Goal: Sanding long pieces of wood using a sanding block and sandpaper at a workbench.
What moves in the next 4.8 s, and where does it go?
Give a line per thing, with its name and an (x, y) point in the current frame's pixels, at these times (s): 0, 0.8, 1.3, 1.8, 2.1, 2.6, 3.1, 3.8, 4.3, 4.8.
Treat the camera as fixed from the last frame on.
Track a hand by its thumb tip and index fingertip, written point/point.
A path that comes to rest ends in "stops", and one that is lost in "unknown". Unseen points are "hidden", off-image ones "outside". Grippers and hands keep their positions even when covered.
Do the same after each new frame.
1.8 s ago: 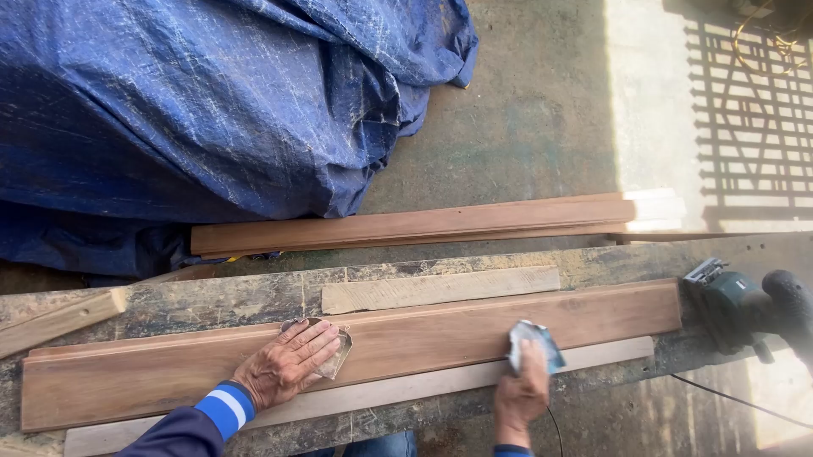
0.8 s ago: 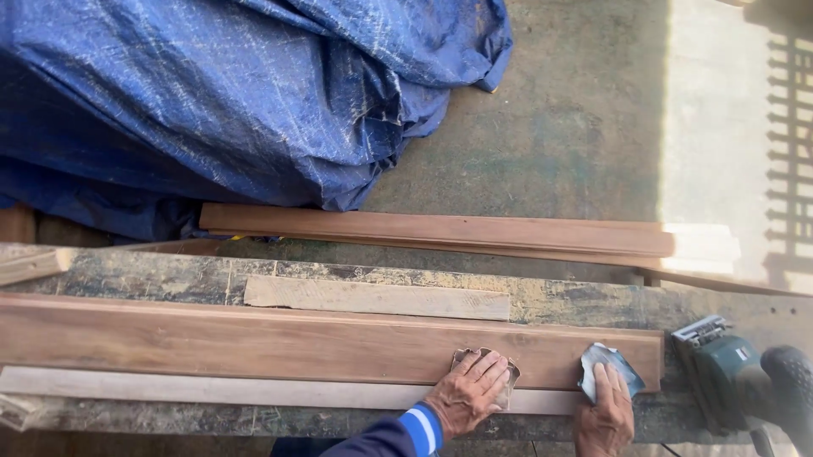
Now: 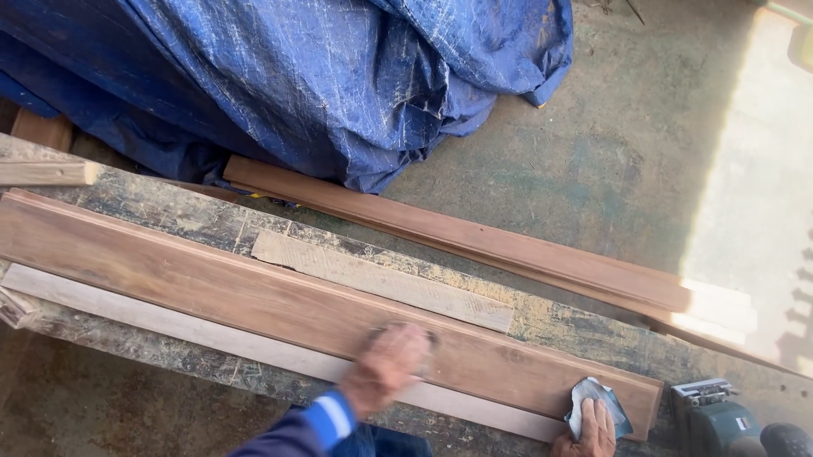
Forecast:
worn brown sandpaper pad: (406, 348) (308, 342) (398, 362) (505, 394) (358, 361) (446, 366) (499, 367) (442, 347) (536, 380) (159, 281)
folded blue-white sandpaper: (597, 408) (598, 405) (600, 406) (599, 408) (597, 410) (599, 405) (597, 405) (597, 403) (591, 408) (494, 361)
left hand: (422, 376)/(426, 346) (324, 362)/(320, 333) (408, 381)/(415, 356) (510, 430)/(521, 392) (363, 395)/(380, 361) (458, 395)/(467, 361) (502, 389)/(507, 365) (456, 372)/(454, 337) (538, 408)/(543, 371) (191, 289)/(171, 265)

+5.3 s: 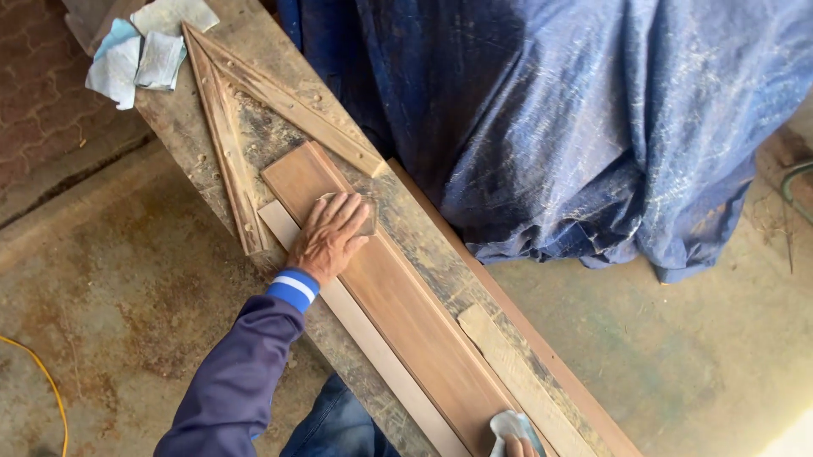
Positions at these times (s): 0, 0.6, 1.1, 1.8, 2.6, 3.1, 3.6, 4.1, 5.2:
folded blue-white sandpaper: (514, 433) (488, 395) (431, 337) (481, 399) (448, 403) (467, 426) (412, 349) (373, 296) (433, 342)
right hand: (494, 424)/(487, 403) (459, 368)/(448, 346) (434, 345)/(425, 333) (481, 405)/(468, 383) (441, 404)/(439, 393) (454, 428)/(454, 417) (415, 366)/(408, 345) (380, 321)/(374, 309) (417, 357)/(429, 337)

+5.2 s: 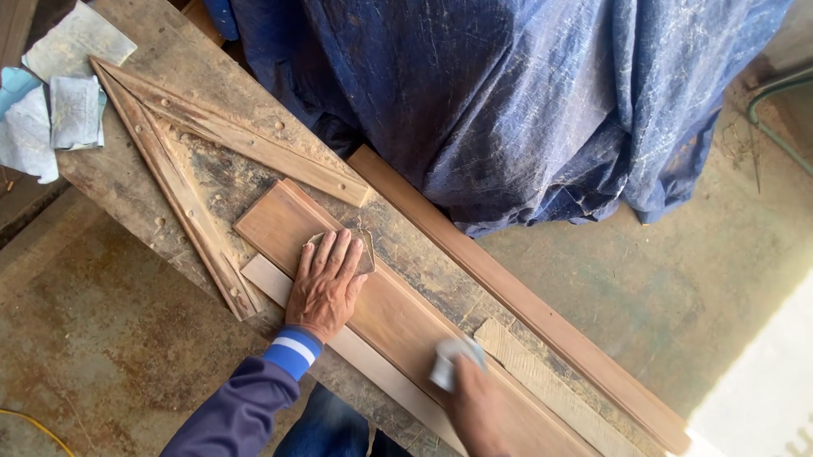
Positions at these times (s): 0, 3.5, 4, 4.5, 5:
worn brown sandpaper pad: (346, 253) (460, 367) (399, 334) (295, 233) (280, 214)
folded blue-white sandpaper: (456, 362) hidden hidden (477, 348) (439, 342)
left hand: (364, 277)/(357, 239) (462, 367)/(446, 345) (424, 352)/(416, 339) (319, 267)/(316, 236) (262, 226)/(291, 207)

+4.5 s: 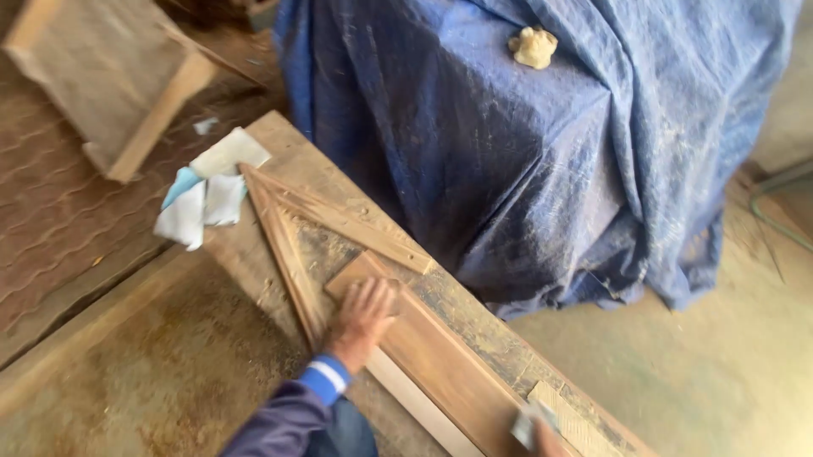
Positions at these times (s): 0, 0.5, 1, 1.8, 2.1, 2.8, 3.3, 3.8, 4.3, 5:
worn brown sandpaper pad: (379, 296) (366, 280) (366, 272) (362, 267) (361, 266) (364, 267) (516, 420) (457, 366) (384, 297) (393, 287)
folded blue-white sandpaper: (535, 425) (500, 411) (416, 321) (501, 404) (395, 294) (407, 320) outside outside outside (424, 365)
left hand: (396, 327)/(396, 299) (350, 290)/(377, 274) (351, 288)/(370, 264) (351, 283)/(369, 258) (350, 282)/(368, 258) (350, 280)/(372, 261) (495, 425)/(516, 404) (473, 381)/(478, 366) (390, 316)/(399, 301) (394, 299)/(394, 294)
right hand: (504, 434)/(509, 406) (478, 412)/(494, 402) (414, 341)/(421, 331) (480, 399)/(491, 392) (401, 312)/(398, 306) (414, 340)/(415, 331) outside unknown

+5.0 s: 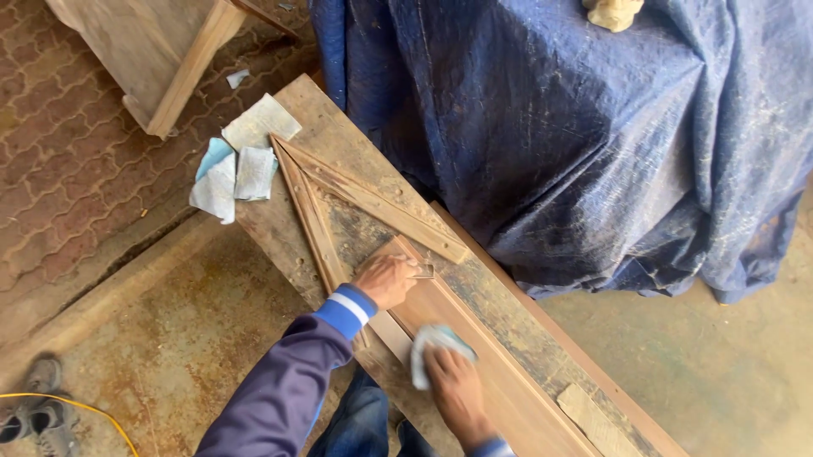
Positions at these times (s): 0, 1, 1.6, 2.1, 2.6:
worn brown sandpaper pad: (412, 269) (351, 230) (308, 235) (315, 245) (346, 253)
folded blue-white sandpaper: (438, 352) (430, 337) (450, 355) (473, 356) (419, 267)
left hand: (412, 281)/(413, 275) (347, 243)/(355, 231) (305, 248)/(312, 230) (312, 264)/(316, 247) (338, 274)/(345, 253)
right hand: (436, 372)/(427, 346) (423, 353)/(413, 325) (442, 370)/(438, 350) (455, 365)/(450, 343) (416, 290)/(408, 264)

